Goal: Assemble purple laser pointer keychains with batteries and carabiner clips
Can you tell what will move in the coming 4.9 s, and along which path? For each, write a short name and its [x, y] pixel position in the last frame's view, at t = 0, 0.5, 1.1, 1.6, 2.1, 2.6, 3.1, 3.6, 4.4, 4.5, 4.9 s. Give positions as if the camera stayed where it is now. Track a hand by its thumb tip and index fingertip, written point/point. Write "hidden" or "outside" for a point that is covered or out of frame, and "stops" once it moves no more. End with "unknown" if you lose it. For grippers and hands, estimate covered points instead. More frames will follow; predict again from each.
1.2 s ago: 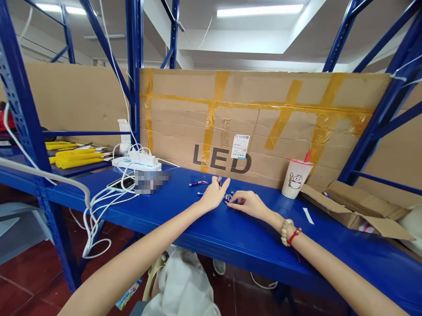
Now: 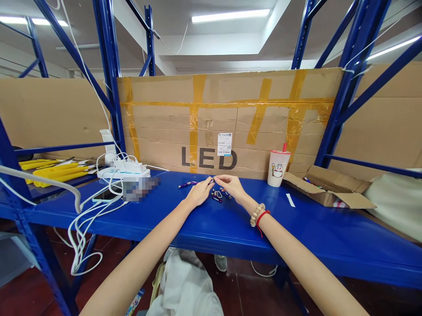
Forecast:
purple laser pointer barrel: [212, 180] [214, 183] [211, 181] [215, 185] [215, 185] [213, 184] [215, 185] [217, 186] stops
right hand: [214, 178]/[213, 179] [216, 180]/[218, 186] [216, 177]/[218, 179] [217, 180]/[220, 184] [216, 181]/[221, 189] [217, 181]/[218, 181] [217, 183]/[220, 183] [219, 182]/[221, 185] [220, 189]/[222, 189] stops

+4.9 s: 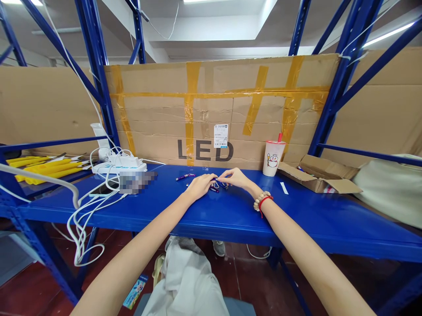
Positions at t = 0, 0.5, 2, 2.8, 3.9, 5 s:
purple laser pointer barrel: [214, 179] [214, 179] [214, 176] [213, 176] [207, 177] [206, 178]

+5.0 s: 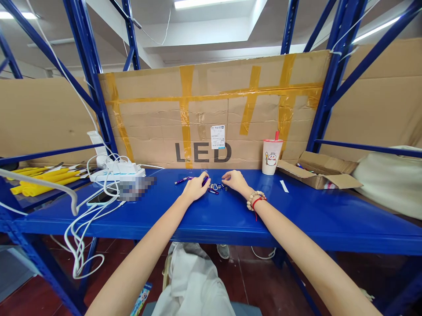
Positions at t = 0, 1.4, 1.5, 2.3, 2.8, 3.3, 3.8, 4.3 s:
small silver button battery: [222, 181] [216, 173] [214, 174] hidden hidden hidden hidden hidden
right hand: [221, 179]/[224, 179] [215, 172]/[216, 173] [213, 173]/[214, 175] [213, 176]/[216, 179] [212, 178]/[216, 182] [210, 175]/[213, 173] [210, 175]/[209, 174] [210, 177]/[208, 175]

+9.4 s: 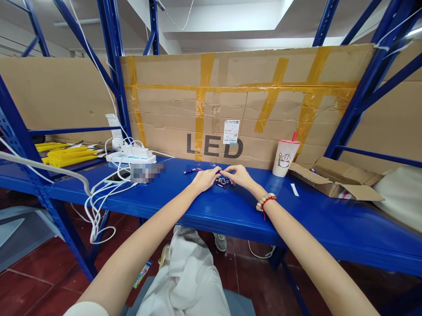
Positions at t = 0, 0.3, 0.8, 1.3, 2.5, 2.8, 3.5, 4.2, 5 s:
purple laser pointer barrel: [218, 172] [218, 172] [219, 171] [220, 174] [211, 170] [212, 170] [214, 174] [212, 170] [211, 166]
right hand: [219, 172]/[223, 176] [219, 171]/[221, 171] [222, 171]/[222, 171] [218, 178]/[221, 179] [218, 192]/[218, 189] [217, 190]/[219, 187] [221, 185]/[220, 182] [222, 181]/[219, 179] [227, 171]/[225, 170]

